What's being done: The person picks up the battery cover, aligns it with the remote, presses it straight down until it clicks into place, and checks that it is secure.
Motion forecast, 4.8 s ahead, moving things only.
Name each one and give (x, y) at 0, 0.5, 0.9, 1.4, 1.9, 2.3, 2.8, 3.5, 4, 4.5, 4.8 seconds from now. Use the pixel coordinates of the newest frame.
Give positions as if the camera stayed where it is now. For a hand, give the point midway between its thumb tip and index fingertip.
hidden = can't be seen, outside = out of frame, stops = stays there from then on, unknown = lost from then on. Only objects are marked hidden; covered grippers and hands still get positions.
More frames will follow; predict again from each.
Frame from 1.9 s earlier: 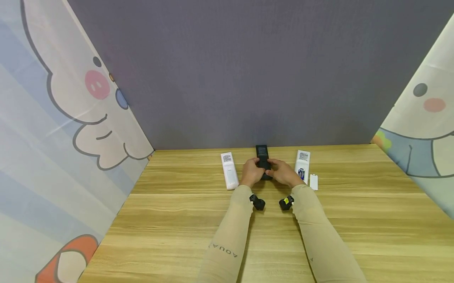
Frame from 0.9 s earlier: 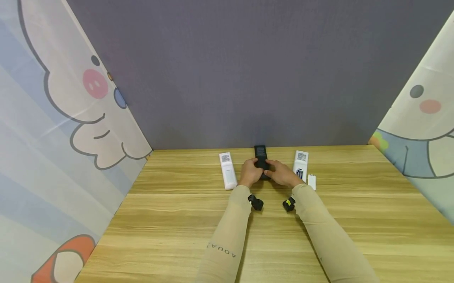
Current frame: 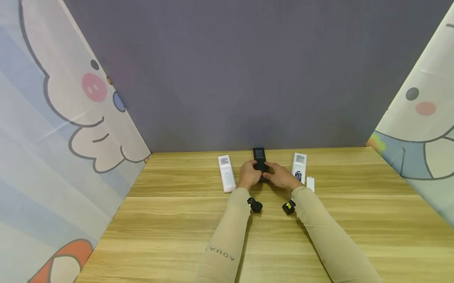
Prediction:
left hand: (259, 167) (261, 164) (264, 160) (279, 164) (295, 174) (302, 180) (303, 176) (306, 177) (302, 173) (299, 172) (299, 171)
right hand: (265, 169) (270, 172) (292, 162) (314, 169) (316, 181) (317, 184) (317, 185) (316, 185) (316, 185) (318, 183) (319, 179)

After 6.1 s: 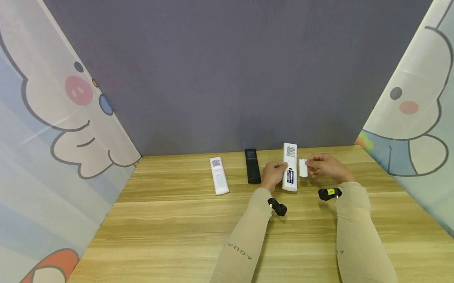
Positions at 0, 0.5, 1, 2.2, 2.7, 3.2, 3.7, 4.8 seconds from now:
white battery cover: (303, 168) (302, 166) (303, 165) (301, 165) (299, 166) (296, 168) (294, 171) (293, 173)
right hand: (308, 166) (309, 164) (310, 162) (309, 163) (307, 163) (305, 165) (302, 168) (299, 170)

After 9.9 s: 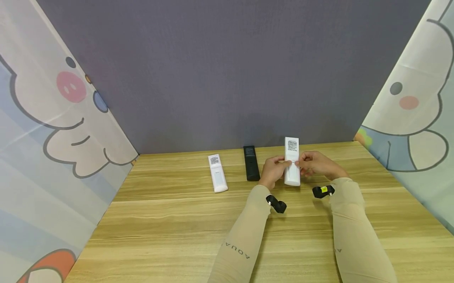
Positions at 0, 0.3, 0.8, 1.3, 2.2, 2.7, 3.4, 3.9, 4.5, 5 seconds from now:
left hand: (292, 161) (292, 161) (292, 160) (292, 161) (291, 161) (291, 161) (291, 170) (291, 172) stops

